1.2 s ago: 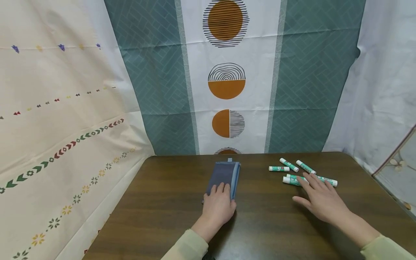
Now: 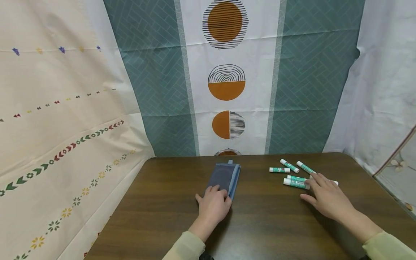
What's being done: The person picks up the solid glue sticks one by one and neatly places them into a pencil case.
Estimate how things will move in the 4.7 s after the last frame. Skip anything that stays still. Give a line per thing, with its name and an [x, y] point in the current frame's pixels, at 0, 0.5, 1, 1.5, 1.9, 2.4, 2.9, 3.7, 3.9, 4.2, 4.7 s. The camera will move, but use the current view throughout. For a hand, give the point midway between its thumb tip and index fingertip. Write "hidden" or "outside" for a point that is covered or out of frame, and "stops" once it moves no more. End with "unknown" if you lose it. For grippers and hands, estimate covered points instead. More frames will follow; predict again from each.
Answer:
green and white glue stick: [296, 184] [297, 185] [296, 189] [295, 189] [290, 187] [276, 185] [261, 185] [241, 186] [239, 187] [235, 188] [230, 189]
right hand: [303, 191] [304, 190] [307, 193] [305, 194] [300, 192] [284, 190] [269, 189] [249, 189] [246, 190] [241, 190] [236, 191]

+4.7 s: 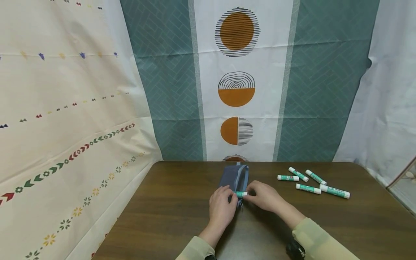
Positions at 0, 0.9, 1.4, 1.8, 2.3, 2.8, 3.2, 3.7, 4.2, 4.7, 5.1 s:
right hand: [244, 197] [238, 197] [236, 198] [236, 198] [235, 198] [235, 198] [236, 198] [249, 196] [262, 192] [275, 186] [287, 184]

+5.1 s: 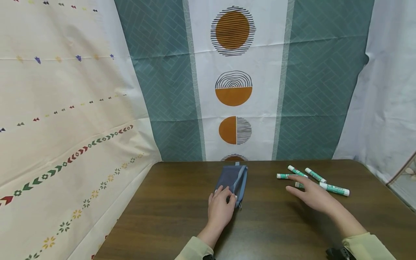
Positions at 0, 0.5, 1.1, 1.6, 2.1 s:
right hand: [285, 182] [301, 178] [320, 176] [334, 177] [338, 182]

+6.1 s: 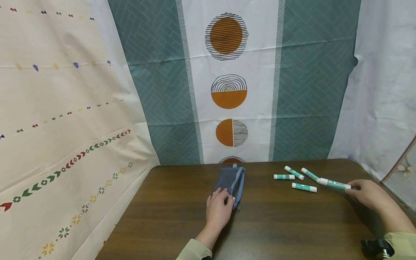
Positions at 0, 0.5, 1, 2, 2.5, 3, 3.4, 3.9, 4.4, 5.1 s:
green and white glue stick: hidden hidden [326, 177] [307, 177] [291, 178] [270, 180] [254, 185] [245, 190] [240, 192] [234, 193]

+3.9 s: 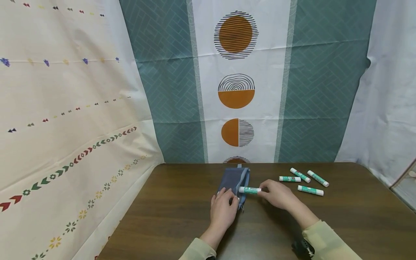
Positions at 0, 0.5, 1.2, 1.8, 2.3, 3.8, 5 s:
green and white glue stick: [250, 191] [246, 193] [239, 194] [236, 193] [235, 194] [228, 193] [229, 193]
right hand: [257, 192] [253, 196] [246, 197] [242, 197] [242, 197] [236, 196] [244, 192]

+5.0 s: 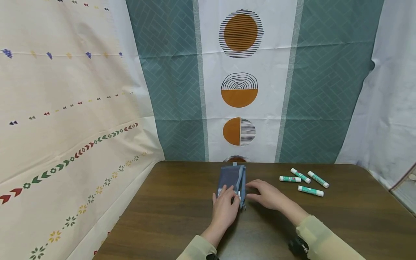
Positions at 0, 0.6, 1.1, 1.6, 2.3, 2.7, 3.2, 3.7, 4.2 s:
right hand: [245, 191] [254, 186] [260, 181] [269, 179] [284, 177] [294, 177] [307, 176] [318, 178] [323, 184]

